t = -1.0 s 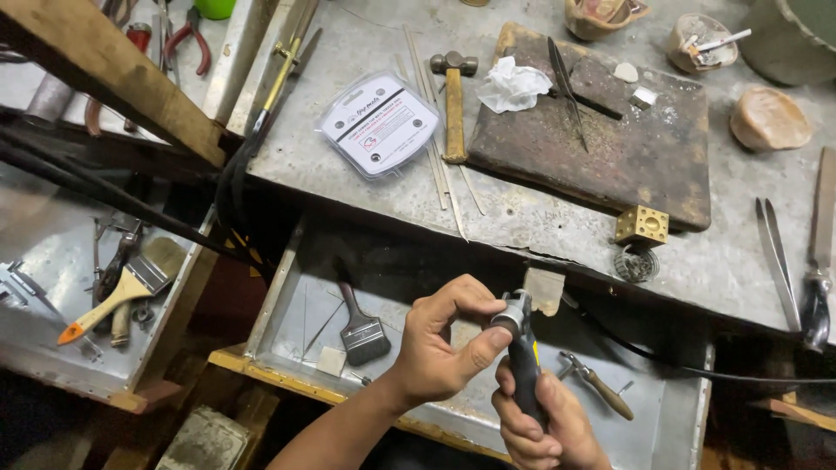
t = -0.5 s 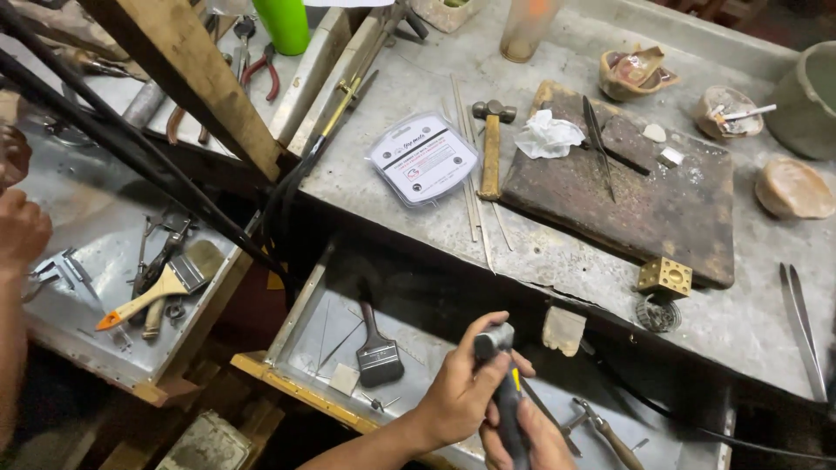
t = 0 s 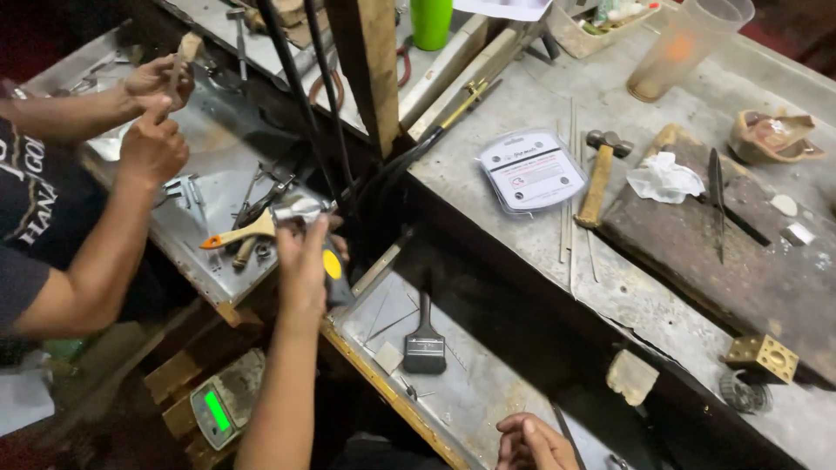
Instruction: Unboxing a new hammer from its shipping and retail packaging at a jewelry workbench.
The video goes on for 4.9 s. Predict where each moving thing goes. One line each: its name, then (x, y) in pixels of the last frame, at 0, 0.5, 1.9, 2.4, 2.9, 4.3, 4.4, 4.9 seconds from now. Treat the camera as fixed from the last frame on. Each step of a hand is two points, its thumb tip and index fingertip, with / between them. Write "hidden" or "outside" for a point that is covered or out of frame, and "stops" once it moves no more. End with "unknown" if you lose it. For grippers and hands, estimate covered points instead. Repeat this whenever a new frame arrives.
small hammer with black and yellow handle: (324, 248) (269, 199) (247, 238) stops
plastic blister package with printed card: (532, 170) (532, 170) (532, 170) (543, 169) (604, 356) (549, 423) (541, 431) (545, 425)
left hand: (319, 220)/(314, 211) (273, 195)/(260, 191) (492, 449)/(467, 437) (521, 213)/(543, 158) (574, 351)/(588, 339) (565, 394)/(566, 399) (565, 407)/(565, 405) (568, 400)/(565, 400)

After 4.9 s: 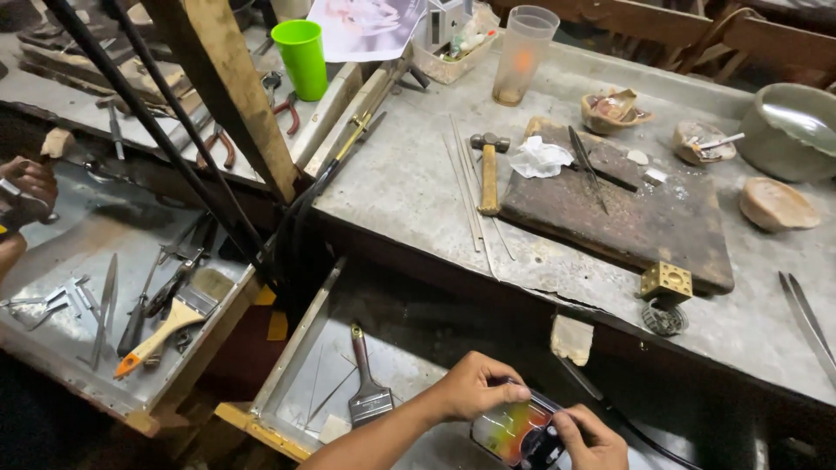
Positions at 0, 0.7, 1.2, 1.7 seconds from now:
plastic blister package with printed card: (520, 431) (671, 456) outside hidden
left hand: (529, 393)/(528, 396) (473, 341)/(483, 352) (474, 333)/(462, 308) (469, 329)/(469, 309)
right hand: (555, 412)/(552, 426) outside outside outside

